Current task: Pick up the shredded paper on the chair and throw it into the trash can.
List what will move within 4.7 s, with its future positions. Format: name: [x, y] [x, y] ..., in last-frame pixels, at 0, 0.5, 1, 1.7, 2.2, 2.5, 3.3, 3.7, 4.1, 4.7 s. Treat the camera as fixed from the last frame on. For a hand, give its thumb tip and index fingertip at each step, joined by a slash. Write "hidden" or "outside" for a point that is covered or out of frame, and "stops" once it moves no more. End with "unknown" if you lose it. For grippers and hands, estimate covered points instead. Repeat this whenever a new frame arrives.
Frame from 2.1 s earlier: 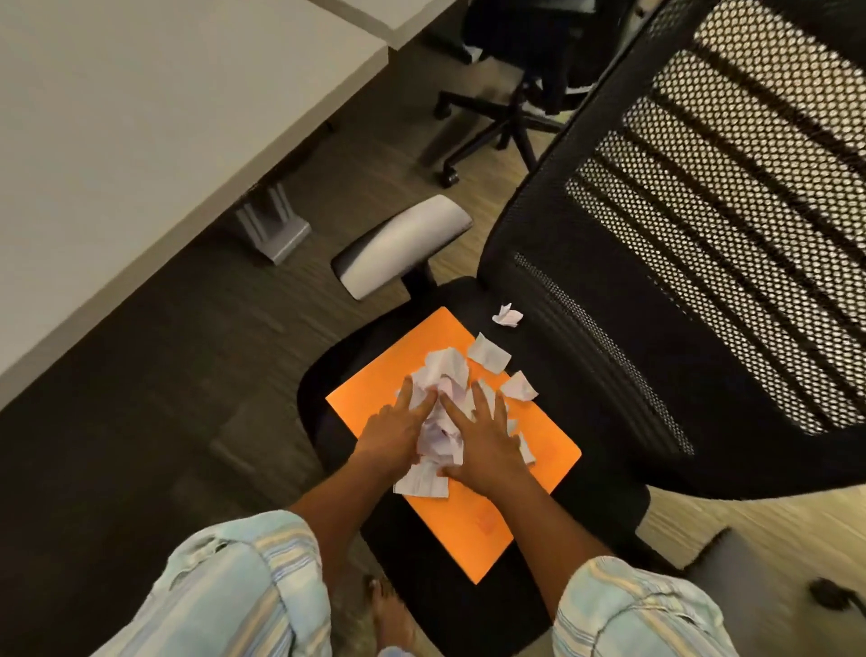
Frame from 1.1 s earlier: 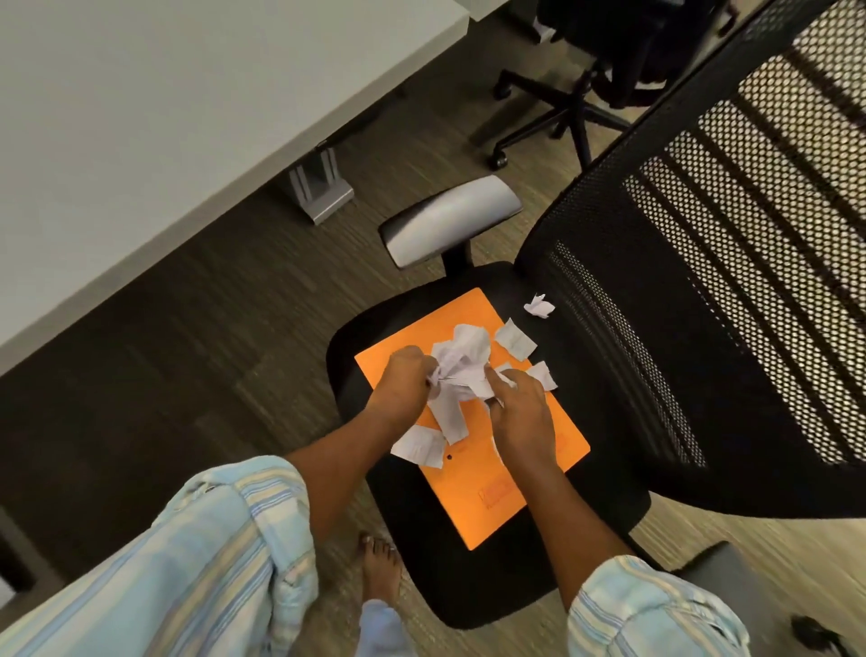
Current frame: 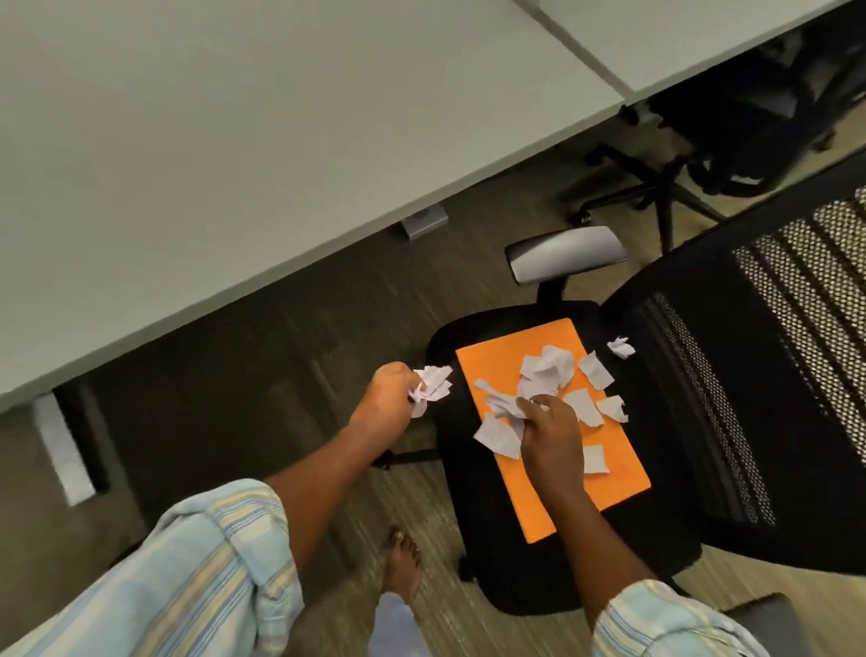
bunch of white paper scraps: [429, 386] [314, 457] [168, 599] [159, 640] [172, 604] [172, 604] [172, 604] [172, 604] [172, 604] hidden
bunch of white paper scraps: [503, 402] [379, 443] [241, 549] [183, 597] [176, 588] [197, 583] [197, 583] [197, 583] [197, 583] hidden
left hand: [407, 395]/[418, 393] [271, 494]/[281, 481] outside/[100, 652] outside outside outside outside [113, 648]/[127, 646] [233, 571]/[230, 603] [420, 480]/[424, 433]
right hand: [526, 425]/[521, 406] [375, 469]/[374, 451] [197, 584]/[187, 569] [109, 639]/[112, 622] [94, 650]/[100, 619] [88, 655]/[80, 631] [47, 627]/[74, 629] [200, 557]/[217, 557] [347, 507]/[353, 520] [554, 446]/[564, 436]

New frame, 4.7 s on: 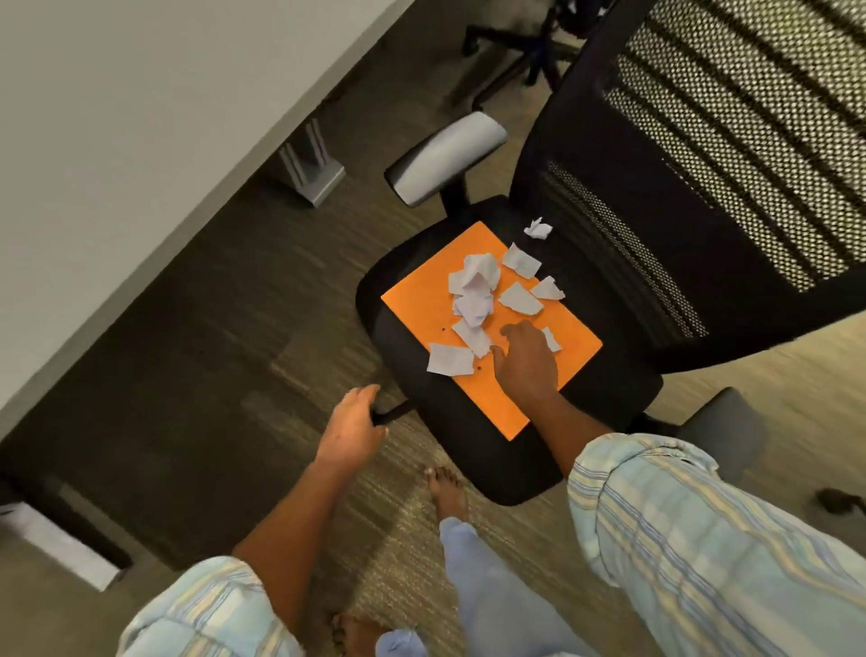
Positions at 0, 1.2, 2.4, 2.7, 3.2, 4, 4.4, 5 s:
bunch of torn white paper pieces: [474, 291] [474, 292] [476, 311] [480, 311] [480, 314] [422, 325] [361, 387] [248, 561]
small bunch of white paper pieces: [529, 275] [516, 278] [510, 308] [513, 313] [515, 315] [461, 321] [403, 364] [286, 513]
left hand: [384, 430]/[373, 387] [462, 349]/[489, 300] [460, 320]/[466, 310] [471, 318]/[474, 311] [466, 311]/[468, 308] [405, 344]/[414, 340] [333, 428]/[350, 416] [229, 626]/[229, 628]
right hand: [496, 348]/[504, 334] [512, 319]/[504, 268] [528, 316]/[520, 295] [524, 312]/[522, 301] [528, 311]/[520, 312] [478, 324]/[467, 319] [415, 384]/[399, 381] [271, 549]/[257, 555]

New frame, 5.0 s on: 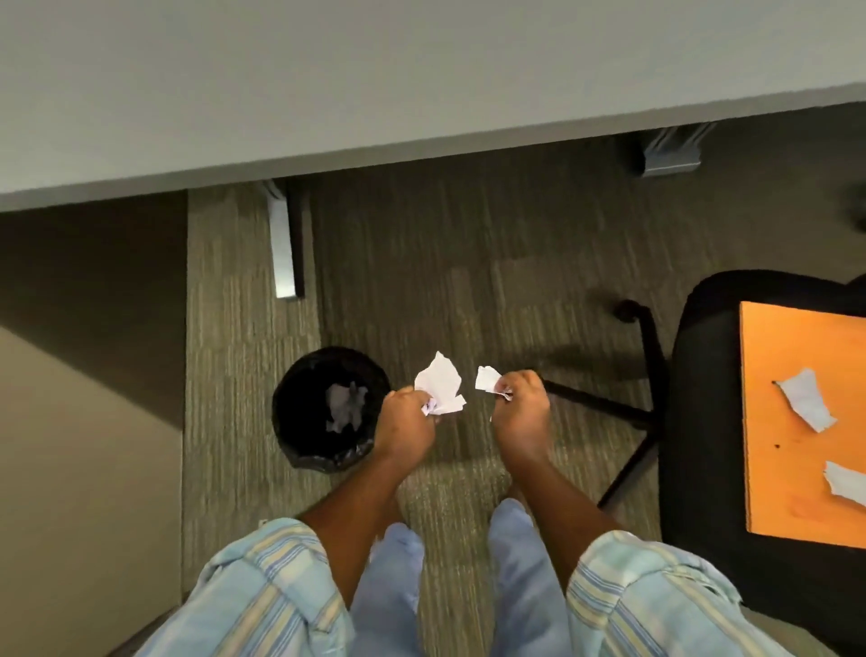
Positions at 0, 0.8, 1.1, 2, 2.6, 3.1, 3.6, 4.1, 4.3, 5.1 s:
bunch of torn white paper pieces: [440, 385] [317, 424] [321, 408] [338, 409] stops
small bunch of white paper pieces: [491, 382] [339, 400] [340, 411] [349, 412] stops
flat white paper scrap: [847, 484] [847, 484] [847, 484] [847, 484] [847, 484] [847, 484] [847, 484] [865, 485] [852, 480] outside
left hand: [432, 417]/[429, 418] [311, 431]/[298, 424] [309, 415]/[302, 409] [281, 407]/[273, 431] [326, 425]/[317, 438] [451, 417]/[436, 433] [623, 408]/[620, 418] [800, 415]/[813, 392] [791, 413]/[819, 386] [773, 395]/[782, 388]
right hand: [510, 400]/[498, 394] [331, 398]/[321, 399] [324, 407]/[323, 396] [306, 403]/[315, 411] [373, 396]/[382, 406] [552, 388]/[556, 398] [812, 444]/[820, 456] outside [854, 476]/outside outside

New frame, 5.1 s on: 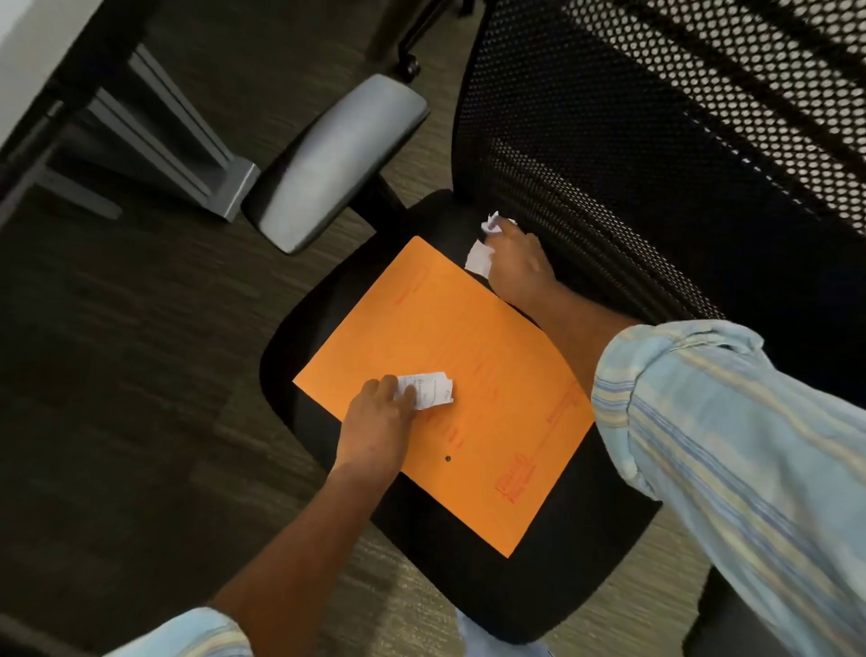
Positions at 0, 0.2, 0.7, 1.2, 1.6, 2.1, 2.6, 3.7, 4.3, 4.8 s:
flat white paper scrap: [425, 390] [425, 390] [410, 387] [338, 435] [243, 581] outside outside hidden outside outside
flat white paper scrap: [479, 259] [477, 251] [458, 293] [381, 407] [288, 554] outside outside outside outside outside
small crumpled white paper: [495, 224] [490, 222] [475, 273] [396, 419] [262, 586] outside outside outside hidden hidden
left hand: [402, 421]/[404, 401] [393, 432]/[402, 401] [394, 407]/[398, 431] [318, 480]/[322, 475] outside outside outside outside outside outside
right hand: [499, 252]/[486, 229] [493, 254]/[486, 228] [483, 302]/[473, 290] [380, 428]/[390, 405] [247, 616]/[245, 582] outside outside outside outside outside

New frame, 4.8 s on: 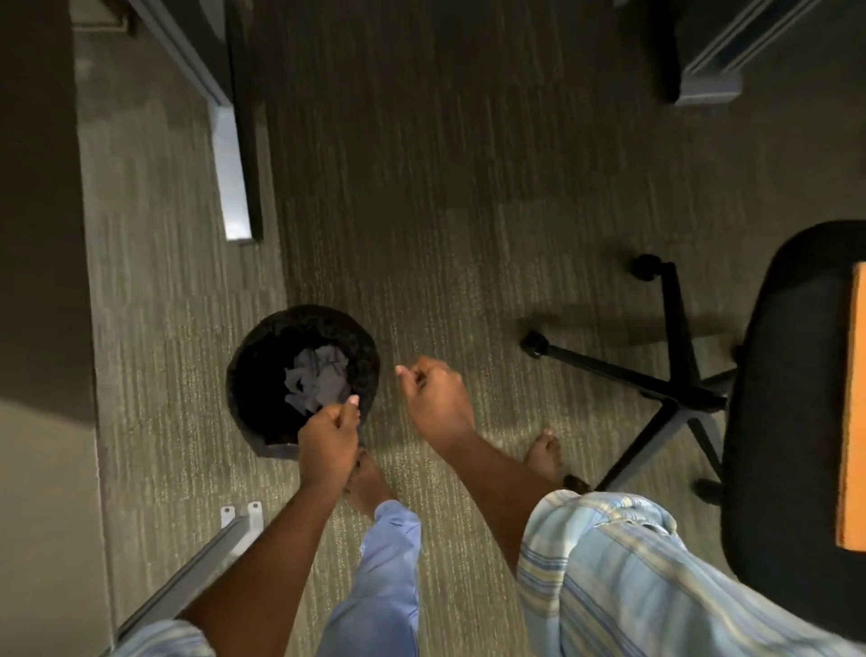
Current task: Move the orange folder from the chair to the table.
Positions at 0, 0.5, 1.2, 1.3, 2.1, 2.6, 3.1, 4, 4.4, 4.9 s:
orange folder: [855, 413] [855, 413] [855, 413] [855, 413] outside outside outside hidden hidden hidden
left hand: [351, 398]/[355, 427] [550, 384]/[547, 397] [855, 441]/[855, 447] outside/[863, 443] outside outside outside unknown
right hand: [401, 367]/[412, 390] [634, 361]/[624, 388] outside outside outside outside outside unknown

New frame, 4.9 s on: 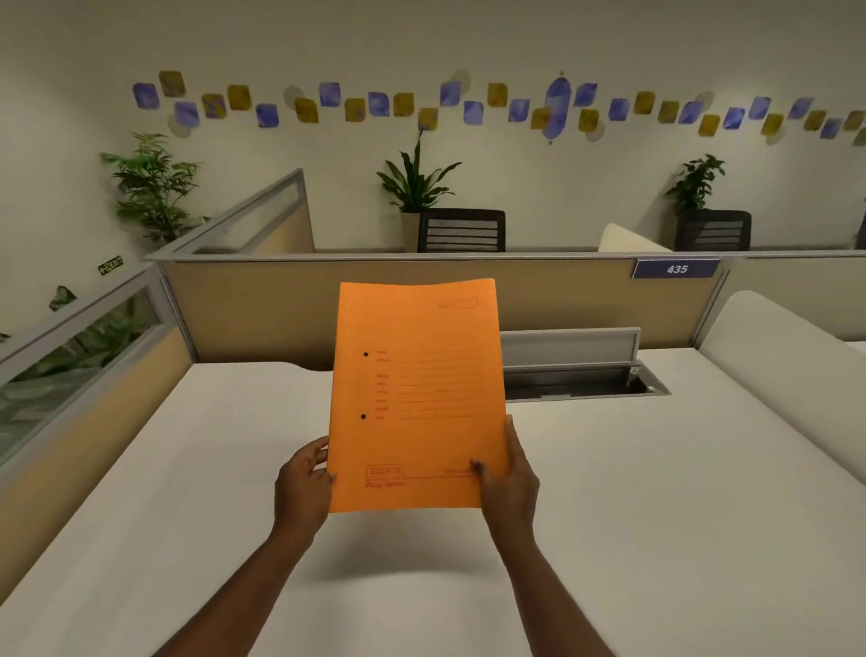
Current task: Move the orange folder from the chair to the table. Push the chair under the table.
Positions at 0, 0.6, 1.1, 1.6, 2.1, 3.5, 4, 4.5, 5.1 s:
left hand: [327, 470]/[328, 437] [350, 451]/[349, 435] [348, 436]/[344, 425] [358, 451]/[346, 435] [339, 535]/[331, 524] outside unknown
right hand: [484, 452]/[516, 418] [456, 433]/[477, 409] [442, 422]/[461, 411] [441, 438]/[446, 435] [433, 498]/[439, 490] outside outside unknown

